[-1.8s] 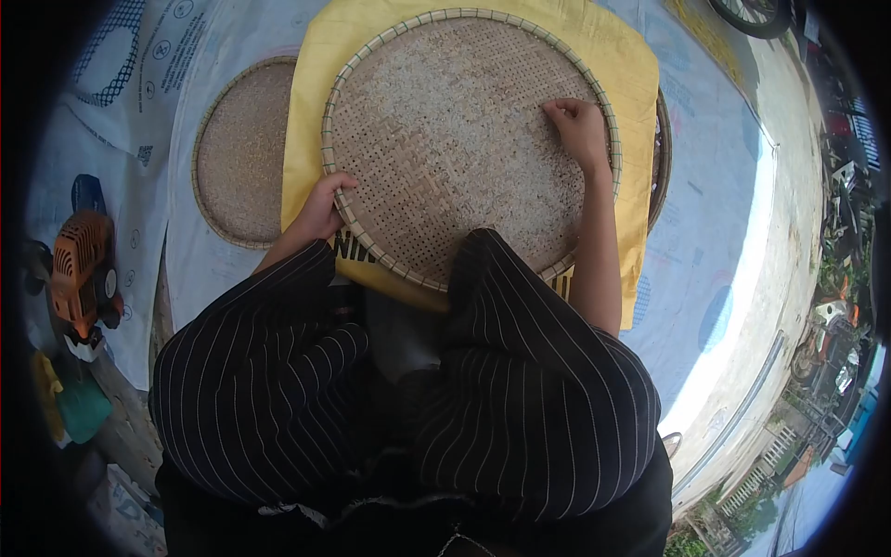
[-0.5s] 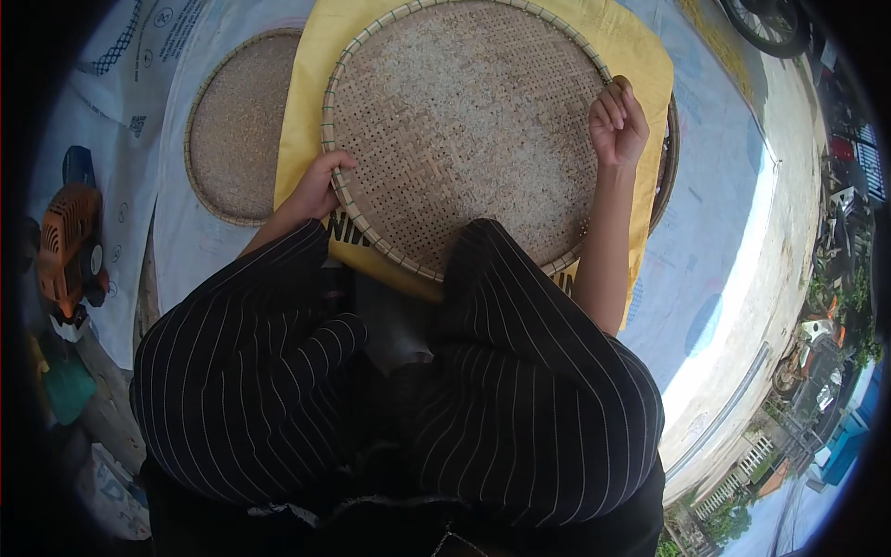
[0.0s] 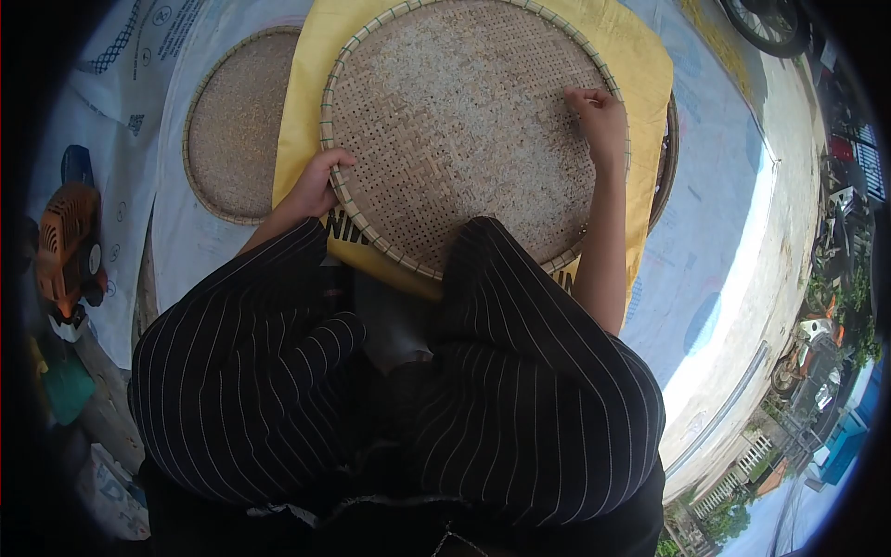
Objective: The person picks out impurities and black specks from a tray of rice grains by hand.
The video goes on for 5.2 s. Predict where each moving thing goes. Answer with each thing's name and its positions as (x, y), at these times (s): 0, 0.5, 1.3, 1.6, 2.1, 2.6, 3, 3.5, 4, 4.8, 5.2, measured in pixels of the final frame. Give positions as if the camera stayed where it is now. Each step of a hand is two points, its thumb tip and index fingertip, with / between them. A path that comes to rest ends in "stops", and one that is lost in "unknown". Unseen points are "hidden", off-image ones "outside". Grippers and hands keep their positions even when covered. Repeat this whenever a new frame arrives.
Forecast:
right hand: (572, 87)/(572, 97) (564, 93)/(570, 98) (570, 84)/(564, 90) (541, 81)/(547, 82) (592, 83)/(585, 85) (546, 91)/(557, 94) (634, 117)/(624, 120) (576, 133)/(580, 133) (629, 143)/(618, 142) (634, 143)/(627, 153) (605, 124)/(593, 132)

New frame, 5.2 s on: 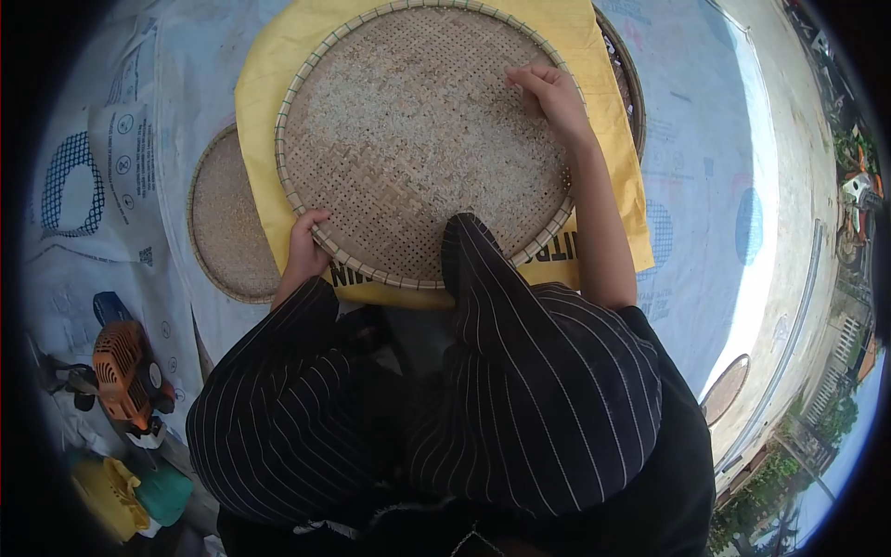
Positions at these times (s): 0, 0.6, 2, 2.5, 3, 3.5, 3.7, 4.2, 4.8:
right hand: (522, 73)/(517, 87) (495, 93)/(504, 89) (531, 72)/(528, 84) (498, 99)/(507, 96) (530, 86)/(525, 92) (509, 104)/(517, 102) (520, 91)/(519, 96) (511, 106)/(520, 103) (600, 86)/(599, 100)

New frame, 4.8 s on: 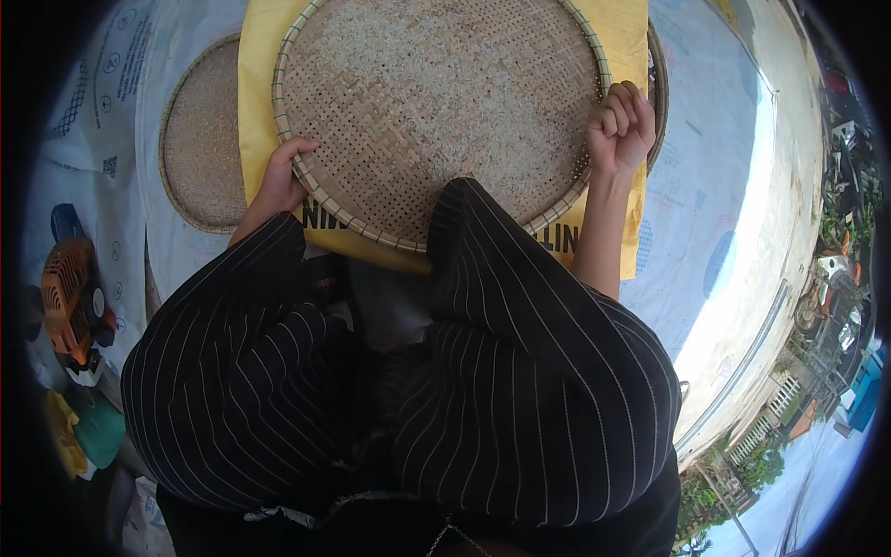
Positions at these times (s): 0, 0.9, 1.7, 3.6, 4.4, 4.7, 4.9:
right hand: (647, 97)/(641, 109) (555, 104)/(562, 108) (559, 95)/(563, 100) (606, 92)/(603, 105) (547, 77)/(543, 84) (619, 90)/(607, 101) (558, 99)/(565, 100)

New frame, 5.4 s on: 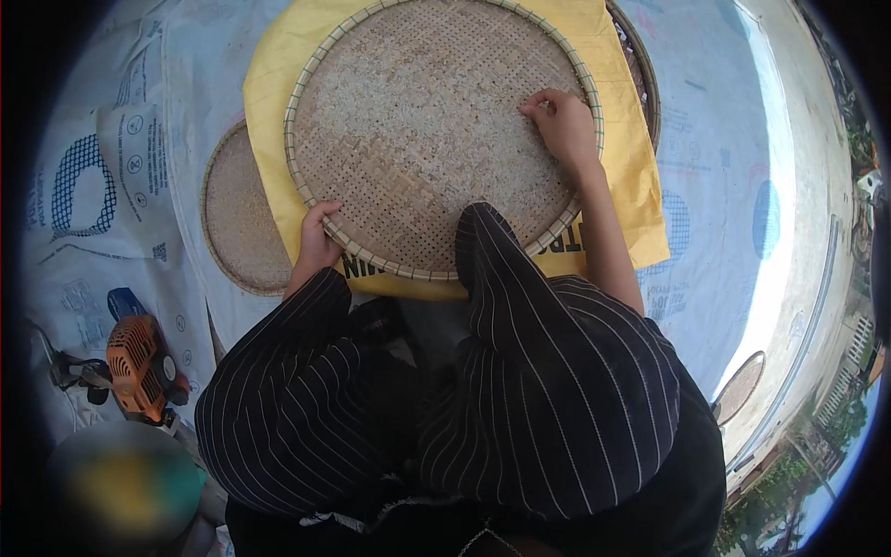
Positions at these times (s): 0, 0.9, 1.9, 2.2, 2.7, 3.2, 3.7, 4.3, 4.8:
right hand: (528, 112)/(536, 109) (534, 110)/(535, 105) (536, 83)/(528, 90) (496, 86)/(501, 82) (501, 79)/(506, 84) (509, 73)/(512, 88) (506, 81)/(513, 86) (523, 95)/(527, 92) (525, 92)/(532, 92)

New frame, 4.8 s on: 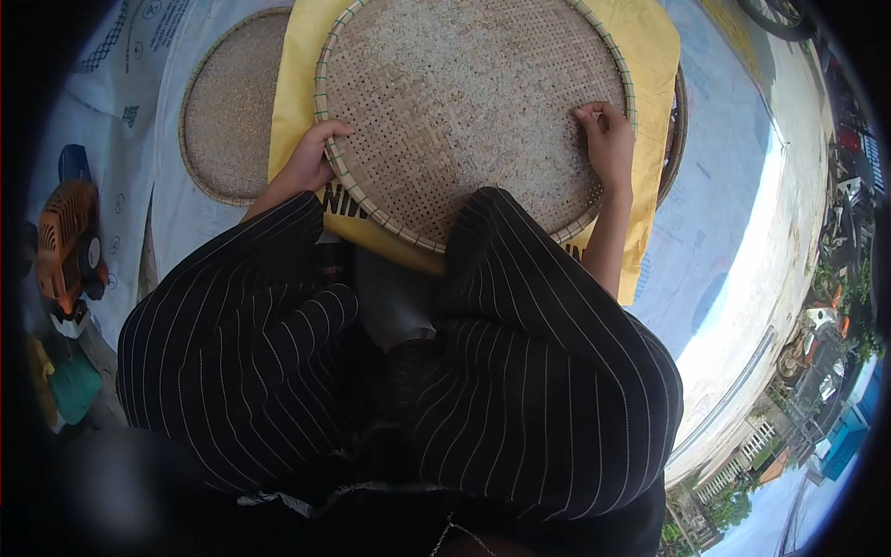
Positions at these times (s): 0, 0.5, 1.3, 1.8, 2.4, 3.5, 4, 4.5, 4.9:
right hand: (581, 111)/(586, 114) (654, 166)/(639, 173) (579, 140)/(586, 142) (649, 151)/(642, 148) (581, 138)/(588, 138) (626, 172)/(614, 174) (598, 175)/(601, 174) (606, 171)/(606, 174) (664, 182)/(656, 180)

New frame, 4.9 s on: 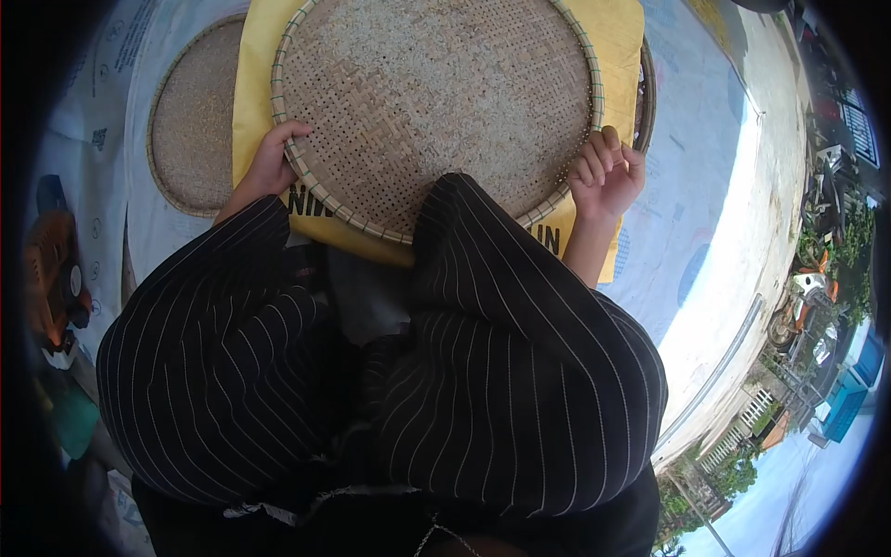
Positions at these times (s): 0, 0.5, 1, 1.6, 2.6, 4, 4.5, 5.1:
large round woven bamboo tray with rice: (437, 97) (438, 99) (437, 101) hidden (436, 99) (435, 99) (431, 97) (407, 86)
right hand: (633, 152)/(625, 151) (637, 151)/(627, 170) (561, 137)/(568, 133) (560, 138)/(566, 133) (563, 132)/(565, 136) (557, 133)/(558, 128) (577, 121)/(580, 123) (164, 100)/(163, 90)

